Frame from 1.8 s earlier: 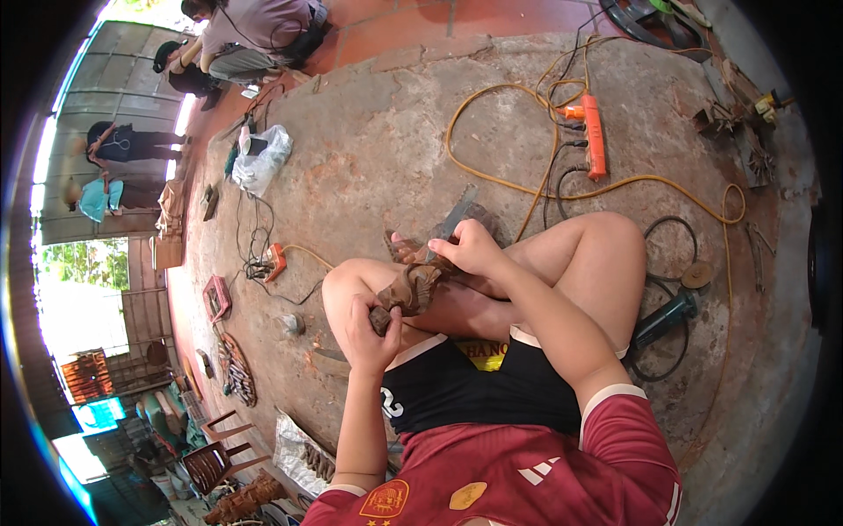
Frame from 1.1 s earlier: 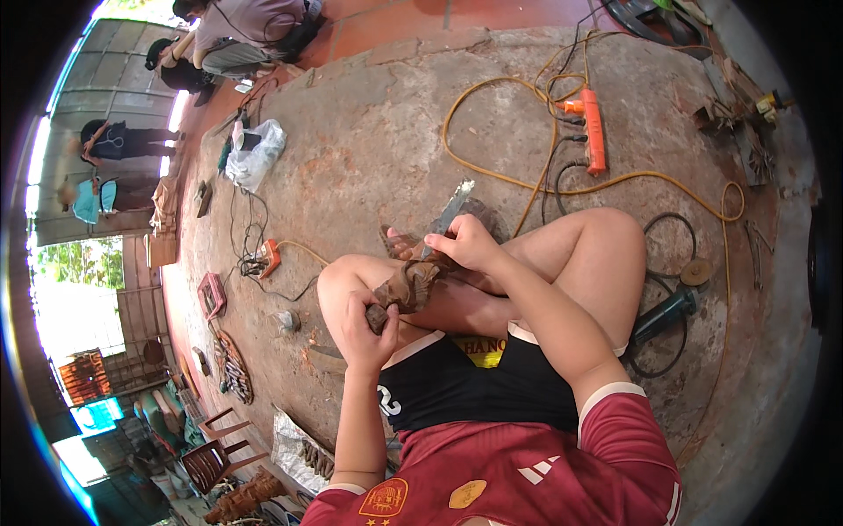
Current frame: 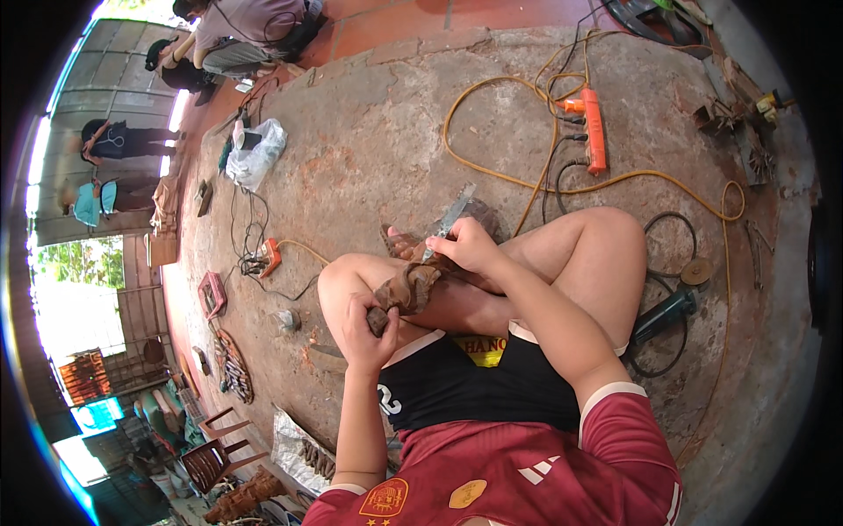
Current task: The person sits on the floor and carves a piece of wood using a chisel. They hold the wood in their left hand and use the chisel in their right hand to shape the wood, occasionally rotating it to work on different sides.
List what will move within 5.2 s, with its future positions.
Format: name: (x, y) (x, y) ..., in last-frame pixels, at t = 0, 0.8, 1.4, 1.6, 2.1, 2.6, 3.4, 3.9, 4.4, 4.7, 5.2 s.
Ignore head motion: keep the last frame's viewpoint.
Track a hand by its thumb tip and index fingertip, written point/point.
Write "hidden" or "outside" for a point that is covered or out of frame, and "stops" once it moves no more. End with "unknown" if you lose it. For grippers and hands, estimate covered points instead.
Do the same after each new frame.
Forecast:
carved brown wooden statue: (421, 276) (429, 266) (420, 257) (423, 257) (420, 256) (421, 256) (418, 260) (414, 267) (412, 270) (418, 267) (435, 274)
flat metal chisel blade: (449, 220) (480, 200) (487, 199) (489, 196) (494, 194) (493, 194) (477, 202) (450, 218) (448, 216) (458, 218) (466, 220)
left hand: (391, 309)/(377, 306) (413, 294)/(398, 287) (403, 288)/(387, 281) (407, 292)/(390, 285) (404, 289)/(388, 282) (405, 287)/(389, 280) (399, 294)/(382, 291) (398, 291)/(380, 290) (396, 294)/(378, 294) (401, 294)/(382, 292) (437, 305)/(421, 300)
right hand: (427, 242)/(447, 254) (455, 214)/(462, 229) (462, 214)/(469, 225) (463, 208)/(470, 221) (468, 205)/(473, 218) (468, 205)/(473, 219) (451, 227)/(452, 229) (422, 245)/(425, 247) (421, 241)/(427, 249) (424, 239)/(428, 241) (441, 248)/(447, 247)

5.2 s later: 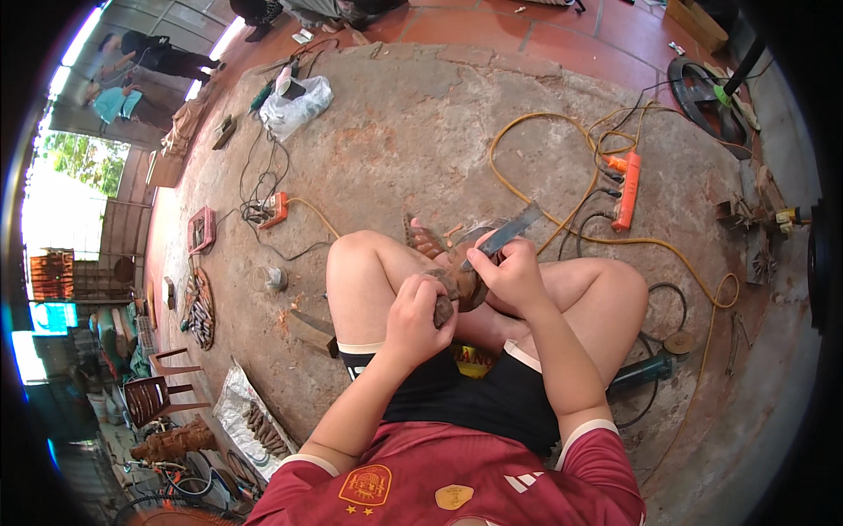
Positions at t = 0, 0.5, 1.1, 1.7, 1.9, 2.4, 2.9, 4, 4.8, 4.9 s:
carved brown wooden statue: (461, 274) (472, 269) (449, 271) (443, 280) (438, 283) (447, 267) (449, 261) (438, 198) (472, 195) (468, 203)
flat metal chisel blade: (504, 233) (520, 230) (498, 246) (459, 260) (476, 249) (501, 244) (499, 237) (500, 228) (554, 213) (546, 222)
left hand: (452, 304)/(442, 294) (456, 301)/(446, 290) (443, 304)/(420, 288) (422, 310)/(410, 299) (423, 308)/(410, 297) (417, 286)/(409, 280) (420, 273)/(411, 269) (395, 151)/(403, 168) (495, 132)/(490, 136) (489, 138)/(490, 145)
right hand: (473, 251)/(477, 252) (493, 235)/(496, 236) (465, 265)/(466, 262) (439, 284)/(439, 276) (446, 267)/(448, 258) (466, 260)/(467, 256) (463, 256)/(465, 249) (464, 234)/(466, 236) (512, 212)/(517, 208) (505, 221)/(508, 215)

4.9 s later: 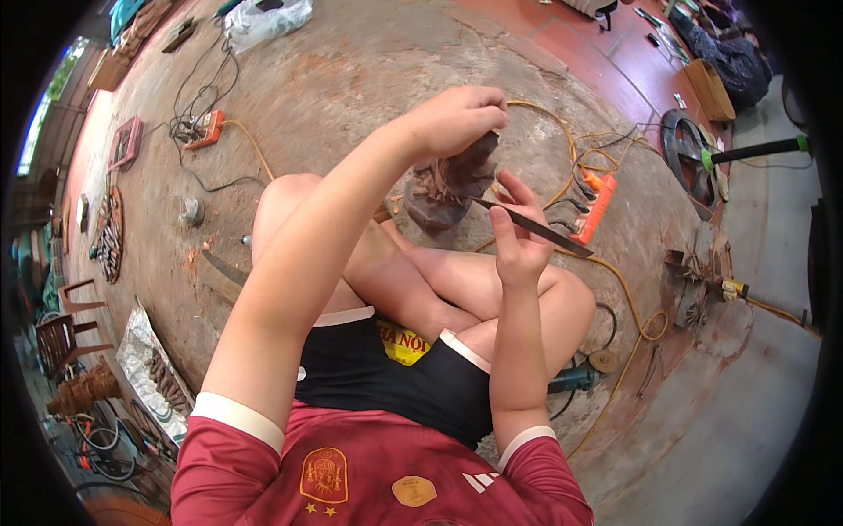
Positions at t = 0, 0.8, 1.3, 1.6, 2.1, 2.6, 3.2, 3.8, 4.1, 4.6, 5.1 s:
carved brown wooden statue: (450, 178) (455, 189) (469, 172) (470, 165) (472, 148) (469, 156) (472, 161) (475, 165) (477, 168) (479, 175) (484, 181)
flat metal chisel blade: (535, 227) (519, 277) (550, 212) (552, 206) (540, 202) (544, 171) (539, 188) (539, 191) (541, 199) (549, 218) (551, 225)
left hand: (506, 117)/(497, 123) (454, 217)/(444, 135) (478, 200)/(458, 143) (486, 190)/(462, 139) (487, 169)/(463, 137) (490, 176)/(468, 141) (494, 183)/(464, 138) (498, 187)/(468, 142) (502, 191)/(470, 144) (505, 201)/(473, 152) (510, 209)/(477, 154)
right hand: (489, 211)/(494, 206) (483, 242)/(492, 245) (503, 187)/(513, 193) (510, 177)/(515, 184) (506, 159)/(512, 164) (505, 149)/(510, 144) (501, 159)/(507, 156) (506, 155)/(513, 157) (508, 163)/(516, 164) (521, 166)/(530, 175) (526, 176)/(532, 187)

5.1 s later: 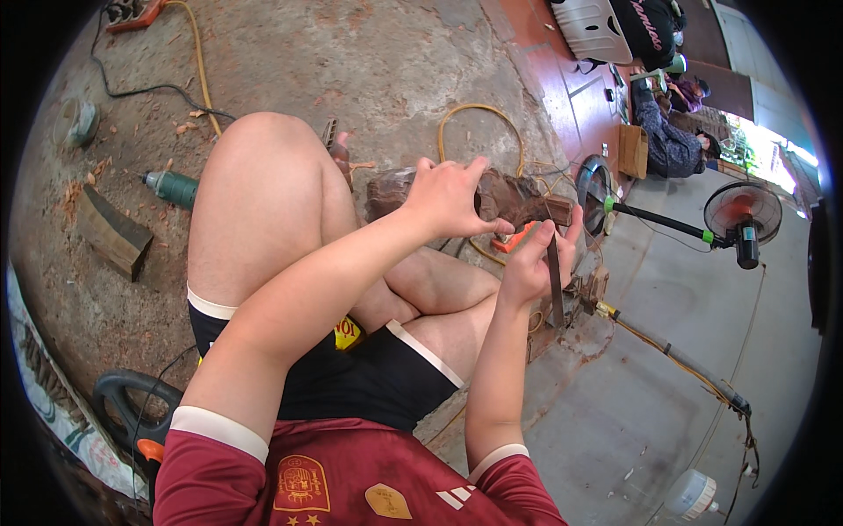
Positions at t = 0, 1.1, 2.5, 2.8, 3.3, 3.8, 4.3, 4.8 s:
right hand: (547, 222)/(543, 229) (546, 226)/(538, 236) (539, 235)/(534, 244) (541, 236)/(534, 248) (544, 238)/(530, 254) (545, 237)/(537, 244) (544, 236)/(532, 248) (541, 237)/(531, 248)

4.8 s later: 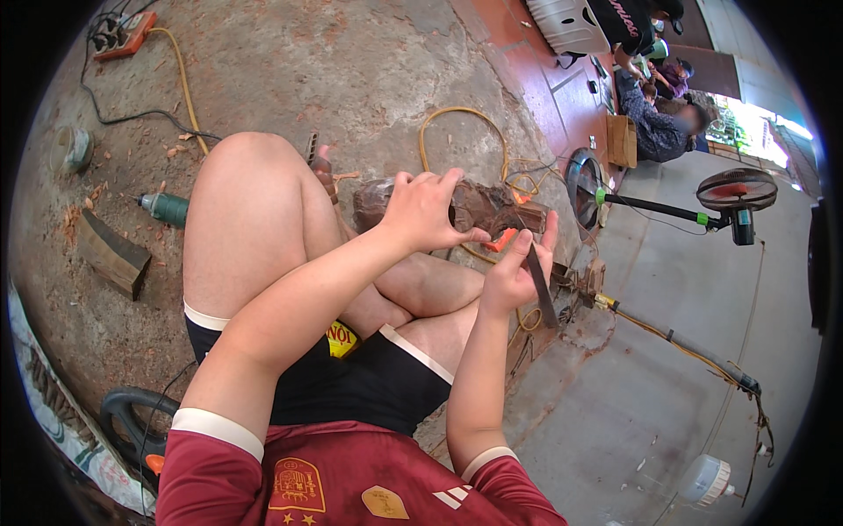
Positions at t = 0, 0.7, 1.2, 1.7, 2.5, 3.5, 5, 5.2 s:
carved brown wooden statue: (464, 205) (461, 201) (460, 202) (462, 204) (457, 201) (436, 223) (458, 238) (434, 244)
flat metal chisel blade: (537, 274) (541, 271) (547, 272) (542, 271) (531, 265) (486, 291) (483, 260) (472, 258)
left hand: (483, 242)/(458, 175) (484, 237)/(454, 171) (484, 238)/(456, 171) (484, 240)/(457, 172) (479, 231)/(448, 167) (439, 234)/(424, 155) (446, 248)/(473, 205) (402, 261)/(419, 203)
right hand: (521, 231)/(513, 243) (516, 229)/(516, 236) (519, 228)/(520, 235) (512, 229)/(512, 234) (507, 228)/(508, 242) (453, 270)/(462, 279) (476, 238)/(471, 231) (463, 238)/(455, 232)

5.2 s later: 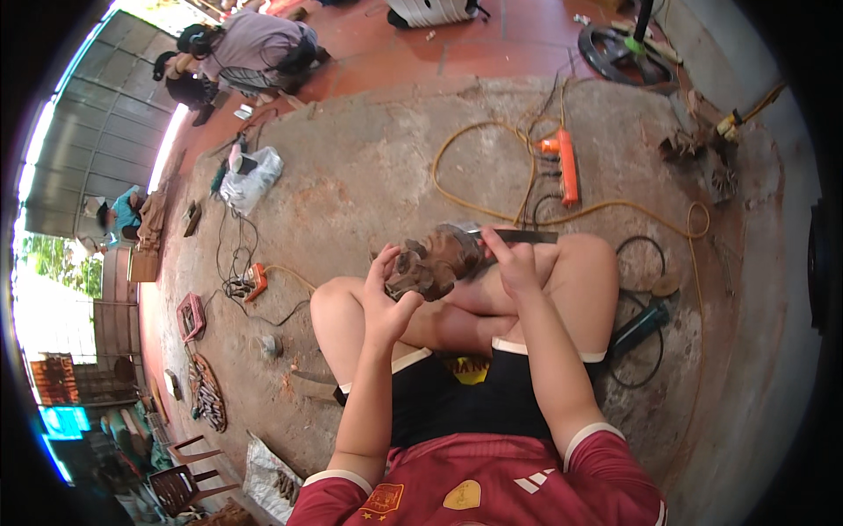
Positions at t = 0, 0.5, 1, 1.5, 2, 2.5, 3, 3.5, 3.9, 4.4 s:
carved brown wooden statue: (435, 260) (431, 283) stops
flat metal chisel blade: (515, 235) (482, 261) (482, 276) (474, 270) (474, 258) (476, 256) (470, 270) (471, 264) (457, 270) (458, 270)
left hand: (413, 288)/(397, 249) (400, 334)/(391, 298) stops
right hand: (485, 231)/(482, 231) (448, 273)/(452, 274) (452, 276)/(456, 283) (448, 268)/(449, 268) (446, 264)/(447, 264) (448, 262)/(452, 259) (442, 278)/(445, 280) (443, 275)/(453, 281) (433, 282)/(442, 287) (436, 279)/(451, 285)

